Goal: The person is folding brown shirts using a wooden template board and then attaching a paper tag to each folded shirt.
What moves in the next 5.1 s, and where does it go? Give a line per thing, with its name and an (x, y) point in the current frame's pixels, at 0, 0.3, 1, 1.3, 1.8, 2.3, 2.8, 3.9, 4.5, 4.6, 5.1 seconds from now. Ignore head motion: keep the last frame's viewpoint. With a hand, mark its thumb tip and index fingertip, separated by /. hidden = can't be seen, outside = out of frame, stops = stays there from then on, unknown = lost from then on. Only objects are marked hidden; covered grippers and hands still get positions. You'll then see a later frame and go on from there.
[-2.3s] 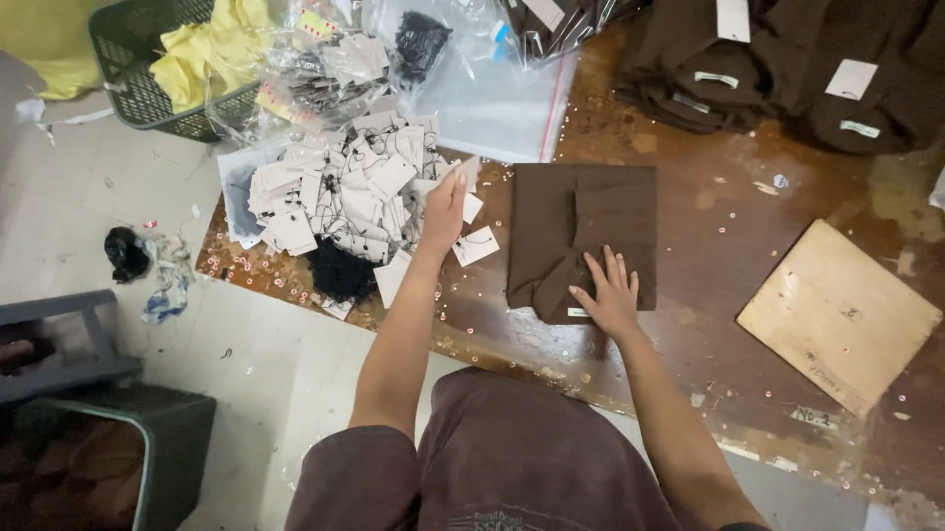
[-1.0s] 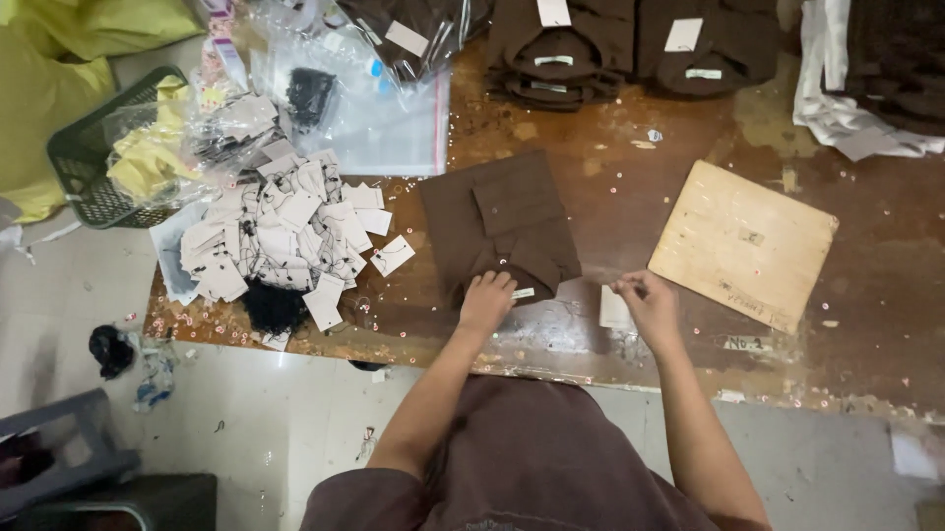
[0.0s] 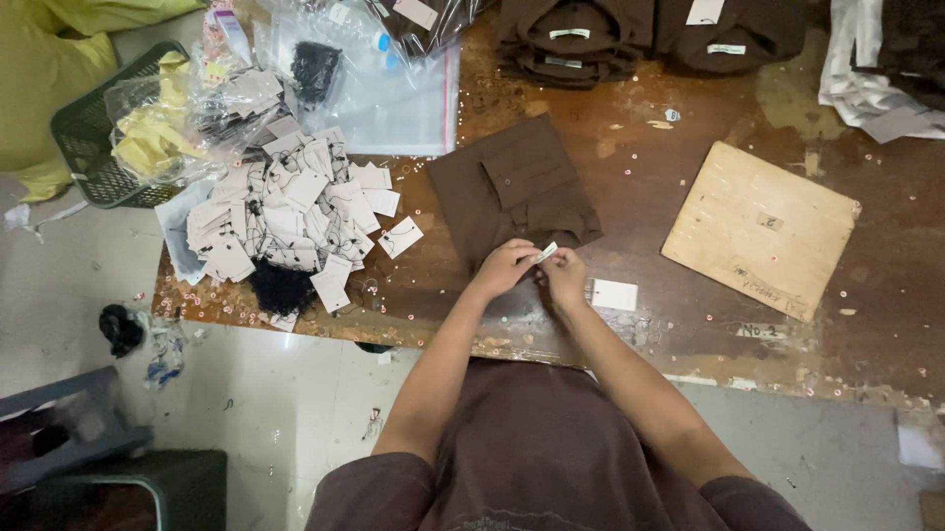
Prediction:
brown shirt: (514, 199) (515, 194) (514, 201) (515, 200) (514, 200) (515, 195) (514, 195) (542, 207) (587, 209) (633, 177) outside
white paper tag: (614, 295) (594, 285) (572, 299) (564, 296) (551, 298) (550, 293) (547, 292) (541, 225) (590, 231) (638, 195) outside
left hand: (534, 257)/(539, 254) (532, 254)/(536, 249) (519, 237)/(515, 221) (533, 253)/(531, 224) (538, 257)/(543, 228) (538, 253)/(545, 223) (536, 252)/(546, 225) (506, 233)/(518, 219) (586, 223)/(544, 206) (632, 190)/(603, 169) outside
right hand: (543, 259)/(547, 257) (542, 261)/(549, 255) (572, 287)/(568, 282) (561, 272)/(563, 265) (548, 258)/(549, 254) (546, 258)/(546, 254) (545, 256)/(545, 252) (556, 218)/(564, 190) (635, 197)/(643, 198) (687, 165)/(693, 164) outside

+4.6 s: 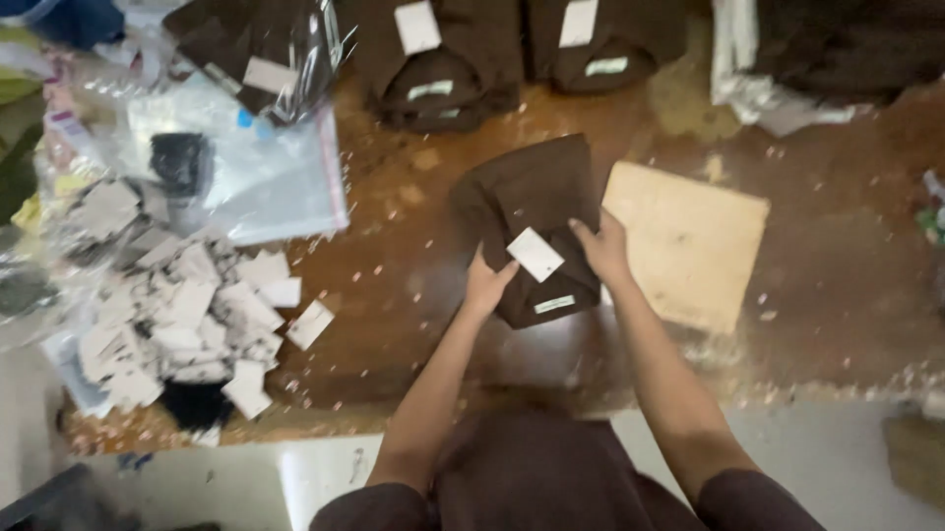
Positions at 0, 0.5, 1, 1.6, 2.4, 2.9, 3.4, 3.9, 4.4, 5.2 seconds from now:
brown shirt: (532, 229) outside (622, 36) stops
white paper tag: (534, 254) outside outside outside outside outside outside outside hidden hidden
brown shirt: hidden hidden hidden outside outside outside outside outside (609, 311) (617, 273)
left hand: (520, 261)/(492, 236) (580, 27)/(546, 15) (590, 291)/(586, 263) outside outside outside (631, 502)/(617, 489) (585, 516)/(575, 511) (391, 392)/(372, 373) (513, 241)/(499, 220)
right hand: (575, 219)/(584, 213) outside (617, 308)/(635, 279) outside outside outside outside outside (486, 294)/(478, 263) (743, 252)/(766, 242)

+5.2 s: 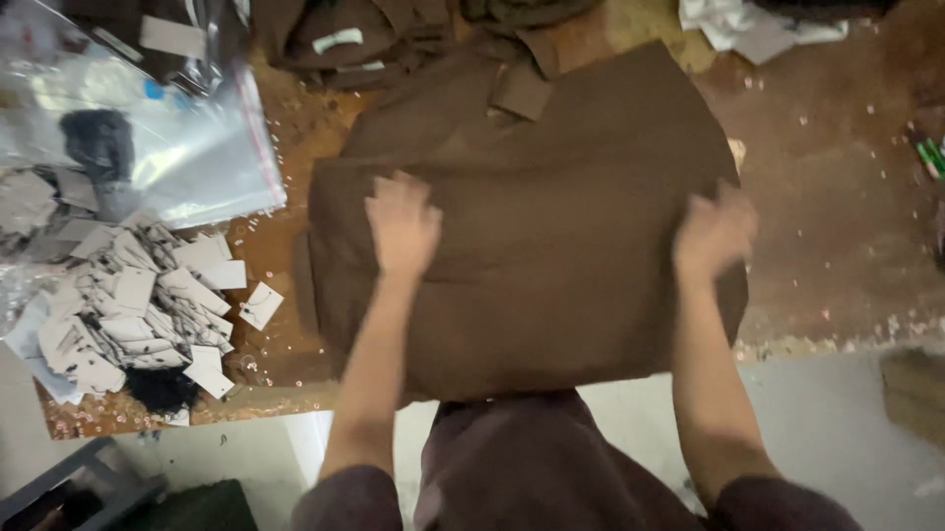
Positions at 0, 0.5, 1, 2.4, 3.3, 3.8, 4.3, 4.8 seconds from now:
wooden template board: (737, 153) (744, 130) hidden (329, 269) stops
brown shirt: (532, 243) (529, 251) (465, 286) (498, 345) (482, 337) (405, 421) (506, 278) (527, 173)
left hand: (438, 209)/(423, 187) (535, 251)/(532, 218) (404, 311)/(399, 289) (386, 430)/(393, 436) (279, 392)/(256, 373) (325, 434)/(329, 414) (359, 329)/(352, 304) (361, 151)/(328, 140)
right hand: (691, 202)/(715, 190) (721, 192)/(751, 197) unknown

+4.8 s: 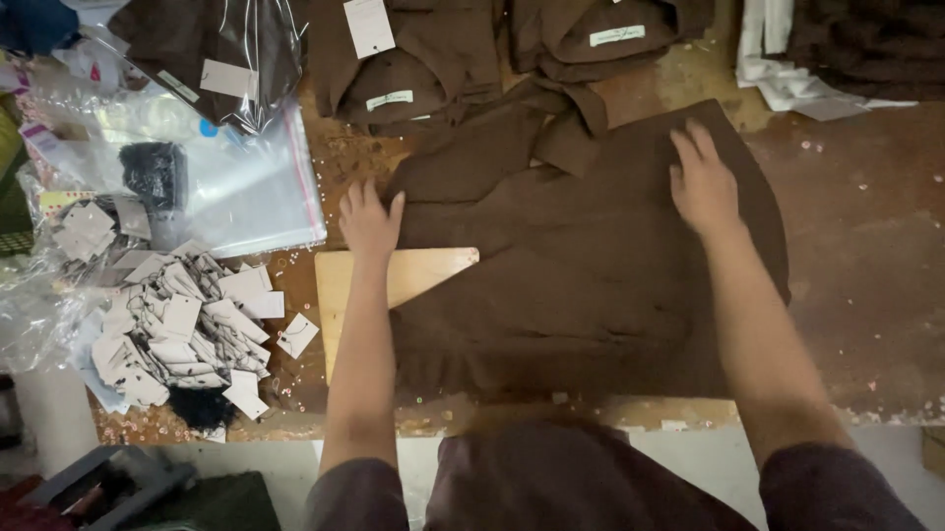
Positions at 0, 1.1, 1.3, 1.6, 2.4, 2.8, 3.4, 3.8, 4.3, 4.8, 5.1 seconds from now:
wooden template board: (396, 288) (396, 288) (396, 288) (396, 288) (396, 288) (396, 288) (396, 288) (396, 288) (396, 288) (396, 288) (353, 307)
brown shirt: (576, 258) (531, 324) (515, 336) (514, 376) (495, 364) (547, 324) (557, 321) (533, 344) (482, 342) (407, 355) (418, 334)
left hand: (403, 201)/(372, 188) (400, 342)/(397, 341) (393, 344)/(392, 343) (395, 361)/(407, 352) (393, 383)/(384, 365) (620, 409)/(616, 372) (749, 410)/(734, 372) (620, 382)/(628, 390) (597, 412)/(570, 387) (376, 401)/(379, 393) (374, 388)/(371, 387)
right hand: (673, 174)/(674, 138) (522, 150)/(539, 155) (554, 197)/(565, 202) (553, 499)/(565, 494) (402, 293)/(409, 260) (673, 315)/(686, 279) (740, 272)/(746, 258) (706, 354)/(674, 343) (560, 338)/(544, 330) (354, 314)/(335, 310) (413, 282)/(423, 254)

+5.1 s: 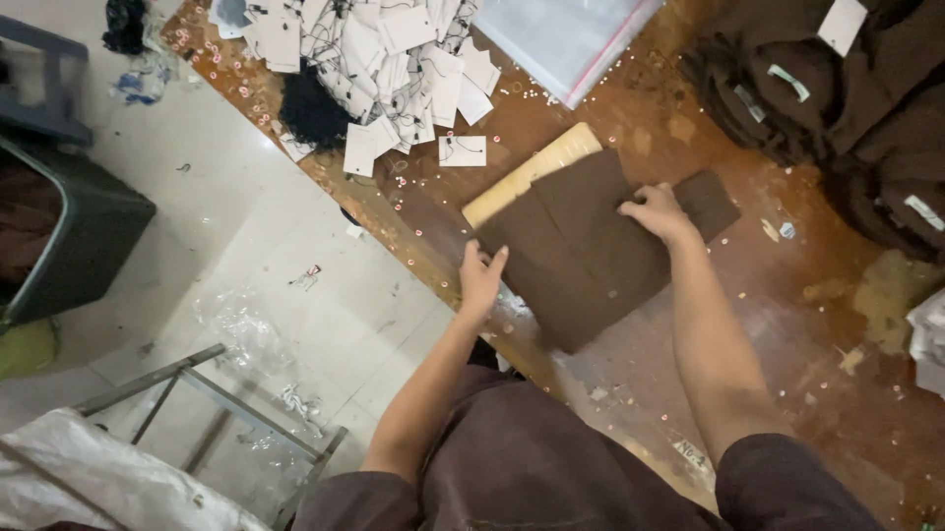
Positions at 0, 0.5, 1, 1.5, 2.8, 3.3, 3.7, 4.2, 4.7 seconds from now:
wooden template board: (532, 174) (632, 372) (624, 361) (627, 328) (773, 349) stops
brown shirt: (583, 248) (599, 290) (595, 293) (602, 283) (576, 221) (579, 230) (578, 238) (586, 253) (589, 258)
white paper tag: (462, 150) (462, 150) (462, 150) (462, 150) (461, 134) (622, 320) (612, 357) (609, 357) (575, 371)
left hand: (503, 250)/(482, 246) (542, 367)/(550, 365) (546, 344)/(529, 331) (543, 328)/(521, 320) (456, 239)/(458, 235) (563, 319)/(569, 307) (567, 317)/(564, 317) (589, 332)/(597, 330) (588, 294)/(585, 294)
right hand: (624, 209)/(638, 197) (672, 270)/(668, 261) (648, 371)/(647, 373) (626, 361)/(622, 366) (488, 124)/(488, 119) (675, 321)/(678, 310) (576, 344)/(573, 339) (582, 323)/(576, 320) (575, 377)/(577, 367)

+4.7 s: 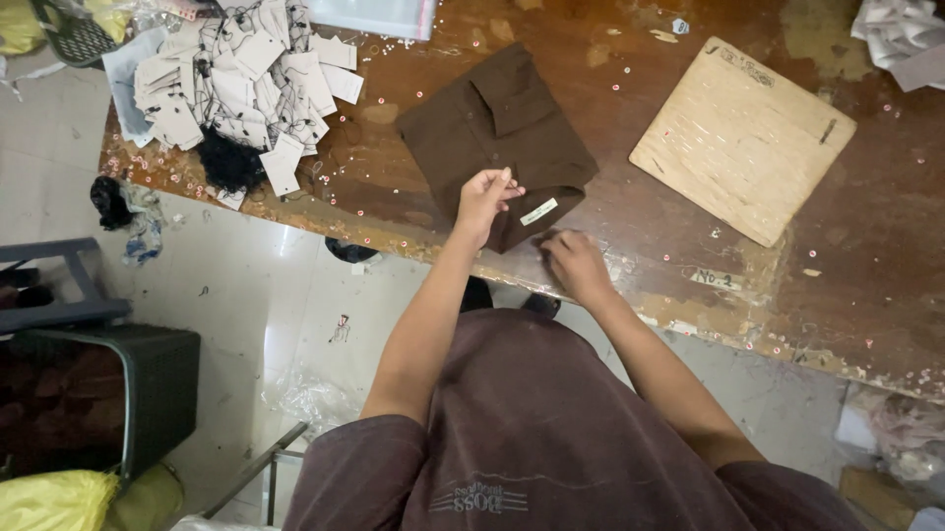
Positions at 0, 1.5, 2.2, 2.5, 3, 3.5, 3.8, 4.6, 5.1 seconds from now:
brown shirt: (496, 145) (496, 145) (495, 147) (497, 147) (496, 143) (494, 128) (498, 132) outside outside
white paper tag: (549, 254) hidden hidden hidden hidden (520, 178) (515, 161) outside outside
left hand: (506, 172)/(508, 176) (538, 223)/(541, 189) (536, 225)/(544, 194) (535, 224)/(543, 193) (538, 221)/(541, 202) (489, 193)/(486, 172) (463, 180)/(437, 189) outside outside
right hand: (545, 255)/(541, 245) (544, 225)/(546, 220) (546, 226)/(546, 224) (545, 226)/(543, 224) (551, 222)/(544, 224) (529, 182)/(529, 166) (541, 97)/(583, 85) unknown

